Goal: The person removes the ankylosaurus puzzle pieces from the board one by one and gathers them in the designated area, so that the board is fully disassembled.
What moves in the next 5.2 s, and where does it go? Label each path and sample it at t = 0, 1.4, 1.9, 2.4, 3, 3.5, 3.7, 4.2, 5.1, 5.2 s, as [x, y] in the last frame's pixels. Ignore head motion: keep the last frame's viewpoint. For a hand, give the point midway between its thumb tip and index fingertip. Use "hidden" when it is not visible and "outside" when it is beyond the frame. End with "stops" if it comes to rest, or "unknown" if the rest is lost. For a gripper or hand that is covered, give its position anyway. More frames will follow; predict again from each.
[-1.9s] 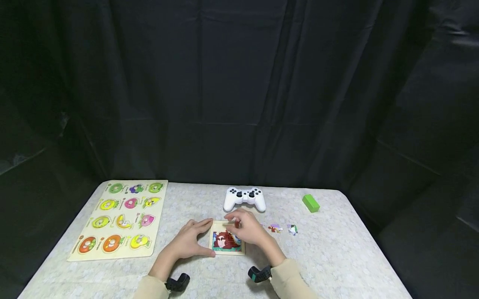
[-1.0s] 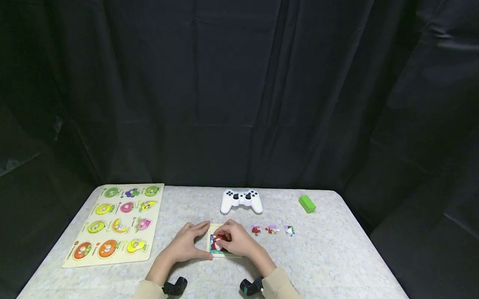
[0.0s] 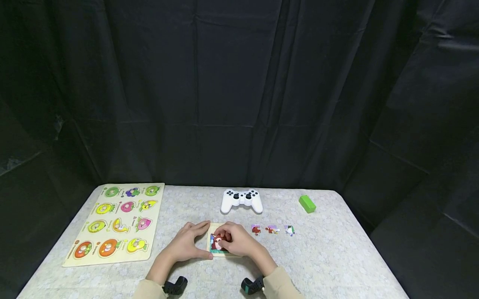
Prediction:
blue, pink and red puzzle piece: [214, 241] [215, 240] [215, 239] [215, 239] [216, 236] [229, 228] [242, 224] [258, 232] [258, 243] [258, 243]
right hand: [227, 234] [226, 234] [226, 234] [226, 234] [227, 229] [239, 223] [251, 221] [266, 228] [267, 238] [267, 238]

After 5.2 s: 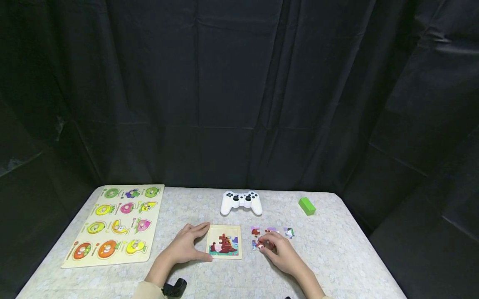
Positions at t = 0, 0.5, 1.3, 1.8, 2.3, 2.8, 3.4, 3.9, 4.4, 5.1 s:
right hand: [267, 240] [266, 239] [267, 240] [266, 230] [250, 224] [234, 227] [232, 234] stops

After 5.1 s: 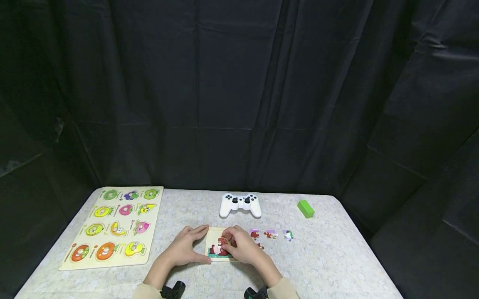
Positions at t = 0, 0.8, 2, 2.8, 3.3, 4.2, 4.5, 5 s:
dark red puzzle piece: [222, 243] [223, 243] [223, 243] [223, 242] [222, 240] [223, 236] [231, 234] [263, 229]
right hand: [232, 237] [232, 237] [233, 237] [232, 236] [232, 234] [234, 228] [241, 227] [271, 224]

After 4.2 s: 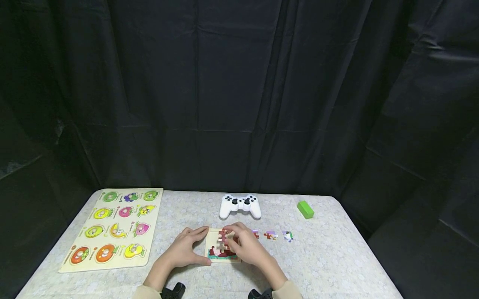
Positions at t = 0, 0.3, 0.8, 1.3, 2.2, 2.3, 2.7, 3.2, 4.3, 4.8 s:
dark red puzzle piece: [223, 238] [231, 235] [262, 231] [273, 242] [273, 248] [273, 249] [273, 249] [273, 250] hidden hidden
right hand: [233, 229] [241, 228] [270, 225] [281, 237] [281, 243] [281, 243] [281, 243] [281, 243] [264, 231] [244, 232]

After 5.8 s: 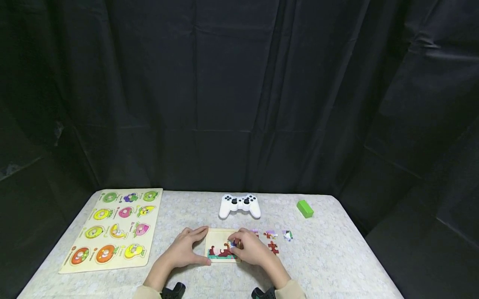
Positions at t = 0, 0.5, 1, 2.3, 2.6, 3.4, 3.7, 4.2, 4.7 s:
blue, white and orange puzzle piece: [232, 244] [232, 244] [232, 244] [233, 244] [232, 244] [232, 240] [236, 238] [258, 232] [287, 237]
right hand: [239, 241] [239, 241] [241, 241] [241, 241] [242, 240] [242, 236] [246, 233] [266, 228] [295, 233]

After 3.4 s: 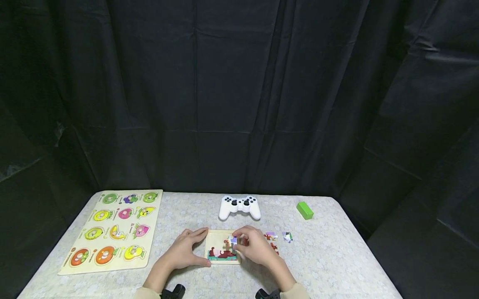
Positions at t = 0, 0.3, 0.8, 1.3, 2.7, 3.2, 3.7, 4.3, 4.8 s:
blue, white and orange puzzle piece: [232, 242] [236, 239] [258, 234] [287, 238] [292, 250] stops
right hand: [242, 237] [246, 235] [266, 229] [295, 234] [299, 243] [299, 244] [299, 244] [301, 241] [280, 230]

